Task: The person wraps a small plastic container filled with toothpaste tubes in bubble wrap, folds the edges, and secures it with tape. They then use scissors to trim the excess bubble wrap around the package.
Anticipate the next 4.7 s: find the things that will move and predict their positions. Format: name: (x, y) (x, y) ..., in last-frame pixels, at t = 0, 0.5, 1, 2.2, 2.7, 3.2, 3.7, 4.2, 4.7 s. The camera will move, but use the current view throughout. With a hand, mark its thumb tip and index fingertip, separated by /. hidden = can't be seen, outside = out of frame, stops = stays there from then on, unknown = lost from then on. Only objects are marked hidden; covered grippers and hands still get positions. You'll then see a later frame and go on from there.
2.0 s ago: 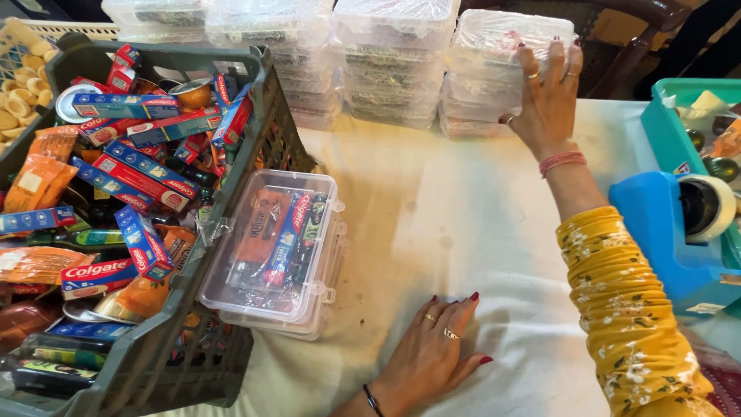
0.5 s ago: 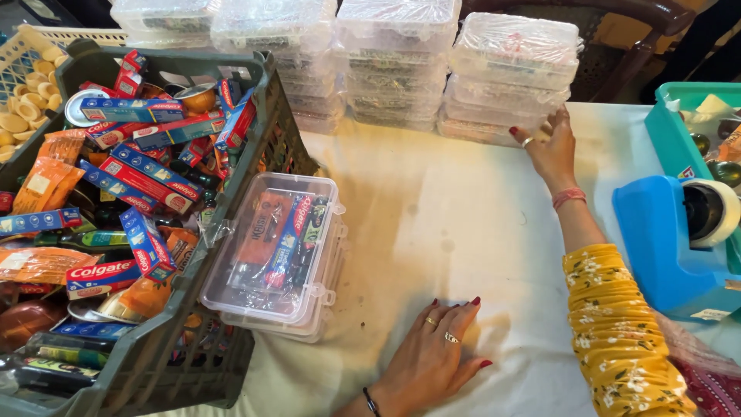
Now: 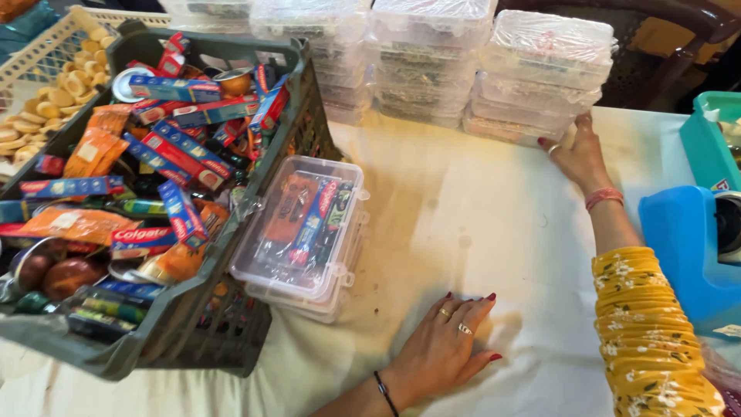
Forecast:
clear plastic box with toothpaste and orange sachet: (300, 225) (300, 225) (280, 229) (546, 401) outside outside outside hidden hidden
sheet of bubble wrap: hidden hidden hidden hidden outside outside outside (494, 375) (509, 300)
left hand: (494, 356)/(487, 298) (465, 317)/(471, 281) (315, 241)/(296, 212) outside outside unknown
right hand: (540, 140)/(568, 108) (504, 269)/(509, 239) (535, 364)/(532, 329) (522, 368)/(522, 329) (521, 366)/(520, 327) (525, 366)/(524, 327) (521, 367)/(523, 329) outside/(535, 347) (559, 324)/(575, 284)

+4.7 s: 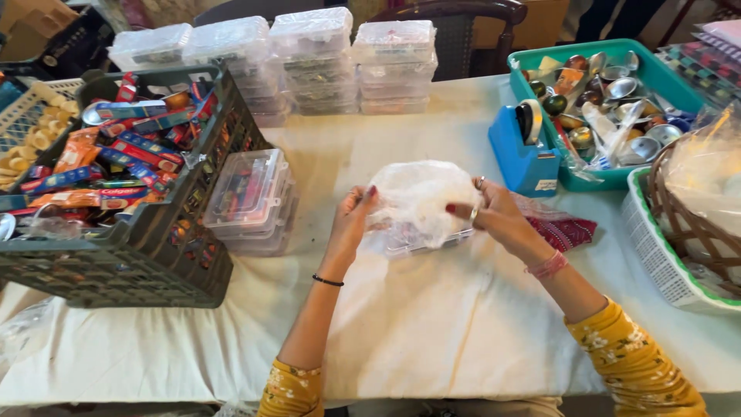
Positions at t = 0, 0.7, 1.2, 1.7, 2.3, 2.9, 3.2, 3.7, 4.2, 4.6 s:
sheet of bubble wrap: (419, 204) (407, 214) (420, 216) (424, 198) (421, 182) (435, 192) (431, 199) (424, 178) (427, 189) (423, 190)
left hand: (376, 191)/(377, 199) (293, 186)/(295, 174) (365, 209)/(347, 201) (353, 192)/(365, 216) (325, 186)/(311, 179) (341, 203)/(340, 197) (357, 204)/(366, 202) (336, 195)/(340, 197) (326, 204)/(340, 198) (320, 198)/(333, 200)
right hand: (454, 210)/(462, 185) (480, 211)/(468, 200) (455, 215)/(465, 187) (467, 199)/(469, 198) (539, 180)/(531, 165) (531, 179)/(527, 167) (514, 204)/(506, 178) (506, 198)/(499, 192) (514, 189)/(500, 184) (511, 185)/(497, 185)

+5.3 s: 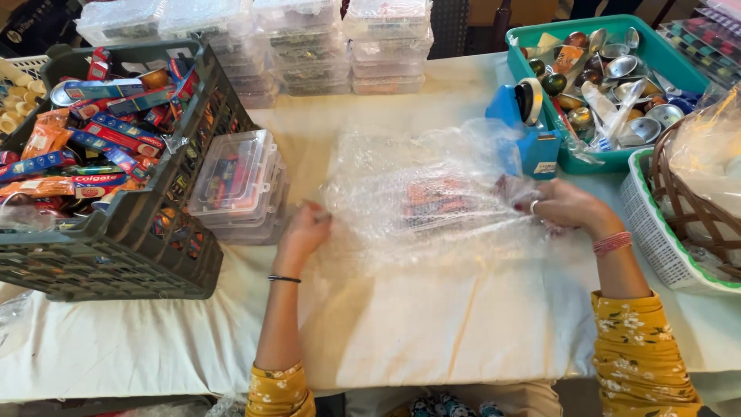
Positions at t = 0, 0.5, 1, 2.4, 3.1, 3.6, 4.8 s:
clear plastic box with toothpaste and orange sachet: (438, 205) (438, 205) (438, 205) (534, 136) (455, 183) (420, 220) (434, 210)
sheet of bubble wrap: (426, 197) (439, 198) (412, 178) (424, 190) (417, 229) (418, 226) (409, 228)
left hand: (335, 216)/(322, 217) (414, 239)/(374, 191) (412, 222)/(397, 180) (398, 264)/(425, 234) (468, 222)/(437, 184) (378, 212)/(364, 179) (370, 180)/(353, 150)
right hand: (524, 209)/(531, 213) (523, 206)/(514, 199) (494, 182)/(467, 182) (559, 143)/(539, 154) (510, 170)/(490, 169) (465, 198)/(453, 215) (425, 133)/(431, 135)

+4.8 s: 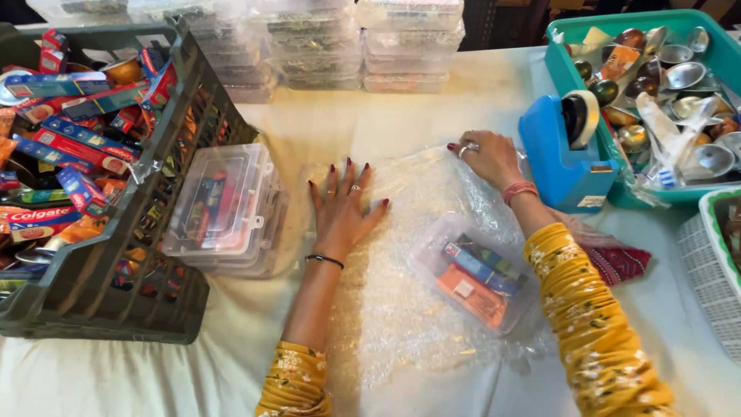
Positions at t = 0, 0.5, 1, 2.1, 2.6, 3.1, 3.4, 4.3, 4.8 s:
clear plastic box with toothpaste and orange sachet: (476, 273) (476, 273) (478, 282) (423, 203) (426, 212) (438, 211) (437, 207) (441, 215) (442, 221)
sheet of bubble wrap: (428, 261) (443, 255) (441, 258) (426, 259) (426, 257) (431, 255) (431, 251) (433, 266) (440, 270)
left hand: (387, 204)/(367, 167) (387, 195)/(358, 153) (446, 293)/(404, 230) (471, 347)/(429, 277) (469, 347)/(430, 278) (467, 345)/(434, 278) (468, 345)/(435, 276) (407, 277)/(379, 233) (352, 244)/(318, 223)
right hand: (452, 148)/(459, 150) (477, 243)/(489, 190) (491, 335)/(495, 244) (400, 238)/(449, 176) (455, 234)/(455, 188) (474, 246)/(479, 192) (480, 242)/(483, 206) (469, 260)/(467, 214) (423, 261)/(459, 196)

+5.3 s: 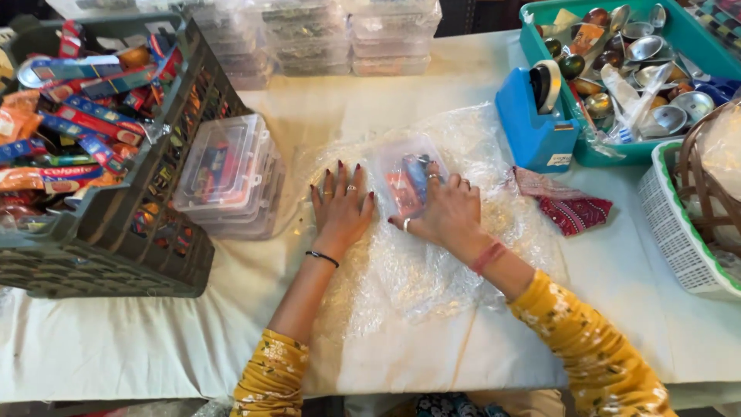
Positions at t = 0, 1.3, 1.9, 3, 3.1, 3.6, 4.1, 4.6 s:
clear plastic box with toothpaste and orange sachet: (409, 178) (415, 207) (416, 213) (418, 224) (413, 226) (414, 202) stops
sheet of bubble wrap: (423, 226) (420, 224) (415, 220) (417, 225) (415, 230) (427, 240) (428, 247) (414, 229)
left hand: (371, 196)/(356, 166) (354, 199)/(358, 180) (362, 185)/(375, 163) (411, 322)/(421, 301) (416, 328)/(420, 305) (346, 144)/(341, 132) (362, 116)/(352, 114) (378, 183)/(347, 139)
right hand: (391, 224)/(438, 161) (457, 231)/(416, 195) (472, 226)/(426, 215) (473, 251)/(429, 224) (472, 249)/(426, 224) (461, 133)/(469, 115) (489, 151)/(492, 141) (500, 154)/(493, 144)

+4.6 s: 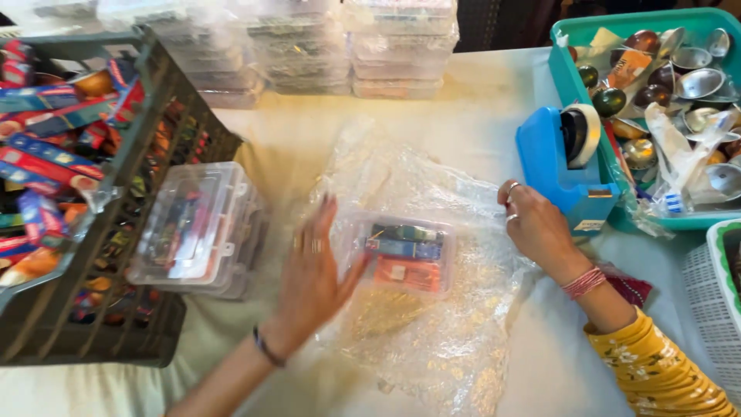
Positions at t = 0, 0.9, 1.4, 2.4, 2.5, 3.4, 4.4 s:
sheet of bubble wrap: (411, 266) (407, 256) (407, 256) (407, 256) (407, 256) (408, 238) (401, 249)
blue-handled scissors: hidden hidden outside (515, 281) (510, 275) (621, 280) outside
left hand: (365, 252)/(329, 200) (419, 336)/(425, 319) (432, 335)/(430, 332) (503, 282)/(513, 230) (492, 265)/(505, 260) (470, 368)/(475, 331) (512, 250)/(484, 214)
right hand: (512, 209)/(505, 196) outside outside (564, 286)/(533, 267) (611, 297)/(542, 285) (647, 337)/(624, 330) outside

